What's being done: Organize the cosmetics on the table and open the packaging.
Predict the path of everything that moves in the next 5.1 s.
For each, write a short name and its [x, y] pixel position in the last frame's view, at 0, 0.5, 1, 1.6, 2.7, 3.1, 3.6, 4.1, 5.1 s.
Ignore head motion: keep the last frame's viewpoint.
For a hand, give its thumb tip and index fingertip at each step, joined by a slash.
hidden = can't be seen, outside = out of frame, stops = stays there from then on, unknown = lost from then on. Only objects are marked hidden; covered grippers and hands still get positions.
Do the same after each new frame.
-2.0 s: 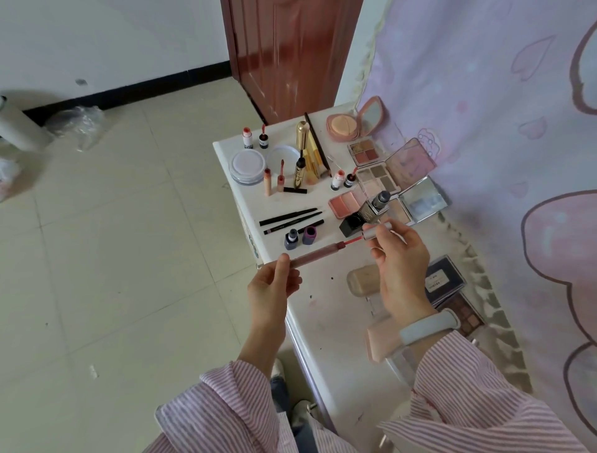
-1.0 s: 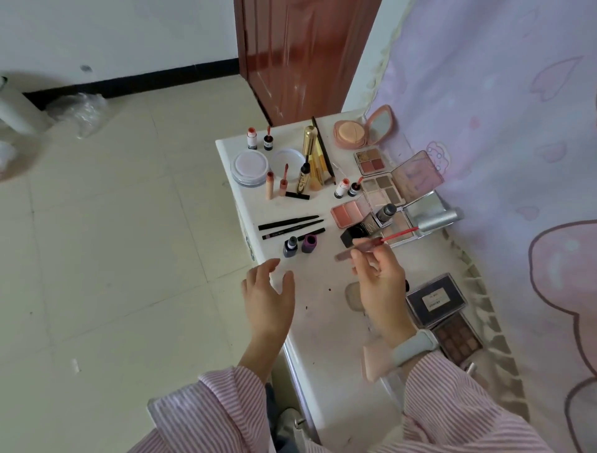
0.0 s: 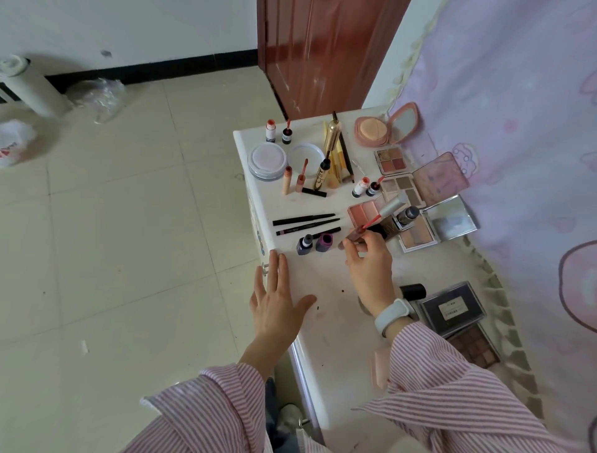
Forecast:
beige foundation bottle: [363, 305] [363, 305] [363, 305] [370, 294] [352, 314] [352, 311] [356, 309] [352, 307] [338, 301]
black foundation cap with wand: [412, 292] [412, 292] [412, 292] [406, 296] [387, 312] [395, 314] [400, 311] [411, 308] [431, 300]
left hand: [313, 290]/[276, 250] [313, 291]/[276, 251] [311, 291]/[274, 251] [352, 320]/[340, 278] [350, 315]/[349, 295] [349, 311]/[347, 292] [349, 312]/[353, 289] [347, 311]/[351, 286] [337, 308]/[340, 285]
right hand: [347, 238]/[349, 237] [344, 238]/[348, 235] [394, 278]/[385, 259] [390, 295]/[387, 278] [391, 295]/[389, 296] [382, 299]/[385, 290] [392, 294]/[383, 288] [401, 291]/[390, 286] [419, 288]/[412, 282]

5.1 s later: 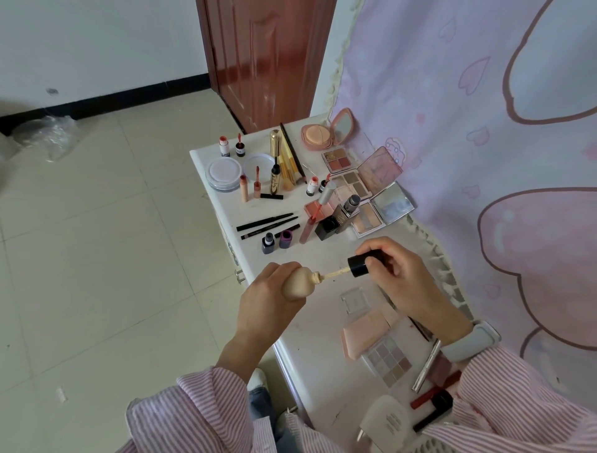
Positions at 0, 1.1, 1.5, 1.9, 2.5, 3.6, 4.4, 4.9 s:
beige foundation bottle: [298, 284] [269, 274] [274, 273] [274, 271] [281, 265] stops
black foundation cap with wand: [365, 263] [339, 281] [332, 279] [307, 266] [300, 263] stops
black mirrored powder compact: [408, 275] [408, 275] [408, 275] [408, 275] [408, 275] [372, 309] [355, 322] [359, 330]
left hand: [302, 293]/[301, 272] [290, 274]/[273, 260] [284, 279]/[273, 257] [276, 285]/[271, 256] [286, 280]/[273, 257] [331, 303]/[343, 313] [358, 301]/[345, 290] [371, 315]/[348, 287]
right hand: [363, 260]/[353, 254] [341, 285]/[333, 276] [328, 284]/[327, 269] [304, 274]/[309, 258] [320, 274]/[322, 253] [346, 338]/[369, 290] [373, 333]/[364, 325] [367, 332]/[350, 315]

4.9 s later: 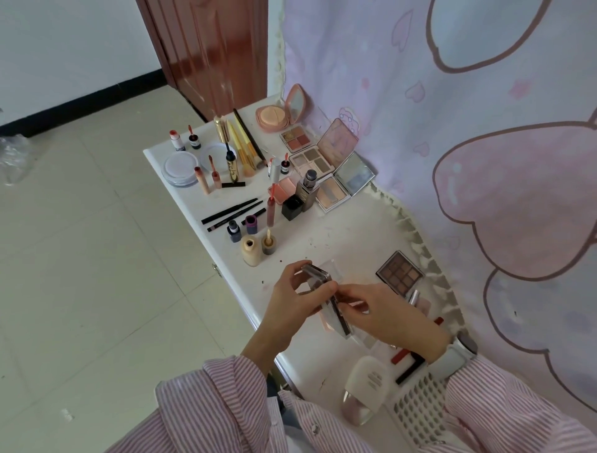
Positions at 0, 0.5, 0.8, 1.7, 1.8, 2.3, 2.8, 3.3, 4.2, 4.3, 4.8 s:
black mirrored powder compact: [327, 299] [341, 290] [342, 267] [357, 233] stops
flat peach cosmetic tube: [335, 313] [335, 313] [335, 313] [335, 313] [335, 313] [339, 303] [334, 287] [339, 323] [311, 307] [300, 291] [294, 247]
small peach cap: [359, 280] [359, 280] [359, 280] [359, 280] [359, 280] [357, 288] [356, 297] [354, 307] [368, 285] [372, 278] [330, 240]
left hand: [336, 282]/[315, 261] [325, 273]/[331, 268] [317, 247]/[333, 252] [331, 281]/[308, 253] [329, 282]/[307, 254] [307, 282]/[303, 262] [312, 315]/[301, 283] [355, 332]/[343, 300] [329, 308]/[321, 295] [315, 299]/[301, 280] [311, 261]/[292, 234]
right hand: [335, 299]/[318, 287] [352, 283]/[340, 277] [384, 240]/[373, 235] [391, 205]/[385, 196] [391, 205]/[385, 194] [362, 303]/[345, 281] [357, 293]/[344, 276] [350, 314]/[344, 303] [360, 276]/[354, 277] [365, 271]/[356, 265] [326, 242]/[331, 224]

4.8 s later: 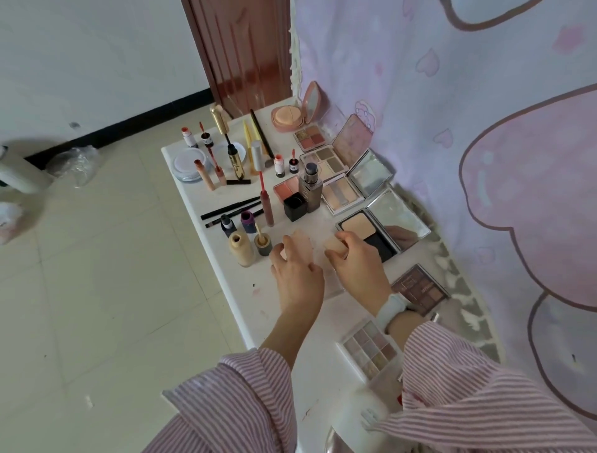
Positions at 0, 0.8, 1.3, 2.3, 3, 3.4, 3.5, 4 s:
small clear single eyeshadow case: [331, 283] [315, 301] [303, 313] [260, 281] stops
brown nine-pan eyeshadow palette: [419, 290] [419, 290] [419, 290] [419, 290] [406, 281] [317, 349] [313, 345] [326, 332]
left hand: [308, 266]/[290, 235] [292, 312]/[289, 288] [283, 321]/[281, 303] [254, 323]/[254, 299] [299, 342]/[303, 326] [311, 322]/[339, 327] [315, 328]/[331, 328] [339, 346]/[322, 309]
right hand: [328, 246]/[337, 227] [332, 293]/[342, 276] [322, 300]/[316, 304] [305, 271]/[308, 259] [386, 296]/[412, 250] [320, 382]/[316, 307] [322, 372]/[311, 320] [337, 350]/[326, 326]

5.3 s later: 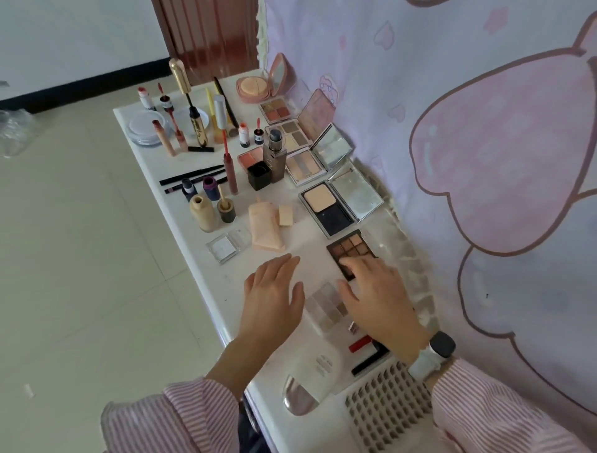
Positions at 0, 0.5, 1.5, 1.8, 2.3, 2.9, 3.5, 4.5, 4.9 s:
clear pastel glitter palette: [326, 306] [301, 284] [229, 301] [216, 311] [240, 311] [263, 297] [264, 286] stops
white oval bottle: [315, 369] [315, 369] [315, 369] [315, 369] [315, 369] [315, 369] [315, 369] [289, 338] [267, 364]
rounded rose-gold cap: [298, 396] [298, 396] [298, 396] [298, 396] [298, 396] [298, 396] [298, 396] [316, 316] [295, 338]
left hand: [298, 282]/[295, 255] [258, 292]/[269, 289] [208, 301]/[222, 256] [177, 280]/[238, 285] [214, 281]/[256, 292] [229, 286]/[242, 287] [248, 291]/[232, 266] [258, 346]/[253, 318] [283, 386]/[265, 327]
right hand: [338, 280]/[340, 261] [284, 305]/[298, 248] [232, 326]/[233, 295] [235, 337]/[220, 311] [248, 326]/[244, 310] [314, 259]/[309, 244] [313, 247]/[312, 233] [294, 330]/[296, 305] [291, 330]/[286, 351]

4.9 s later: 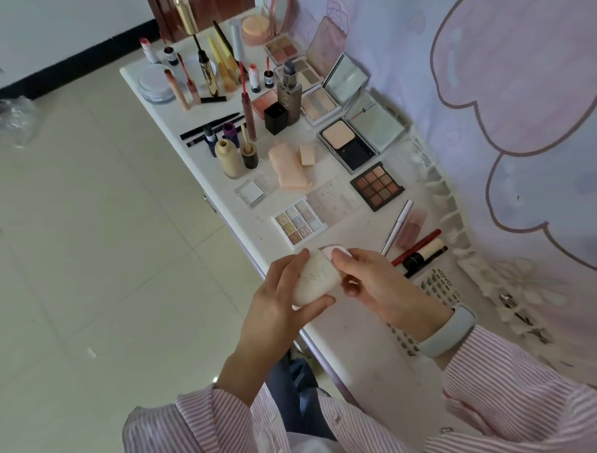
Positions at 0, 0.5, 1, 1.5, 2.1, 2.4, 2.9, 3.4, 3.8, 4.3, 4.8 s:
white oval bottle: [312, 278] [298, 272] [302, 284] [309, 254] [319, 246] stops
rounded rose-gold cap: [336, 253] [331, 264] [348, 264] [359, 239] [347, 234] stops
silver cosmetic pen: [396, 228] [396, 228] [396, 228] [396, 228] [396, 228] [409, 202] [400, 211] [381, 335] hidden hidden hidden
left hand: [332, 289]/[306, 247] [304, 259]/[299, 274] [294, 256]/[309, 285] [323, 263]/[308, 244] [328, 258]/[313, 236] [316, 273]/[286, 238] [307, 275]/[272, 243] [321, 305]/[305, 273] [269, 400]/[265, 373] outside outside
right hand: [330, 250]/[326, 271] [323, 240]/[319, 246] [336, 277]/[332, 261] [352, 240]/[357, 227] [356, 233]/[352, 213] [376, 228]/[392, 216] [395, 226]/[405, 205] [350, 273]/[350, 269] [316, 349]/[298, 389] outside outside

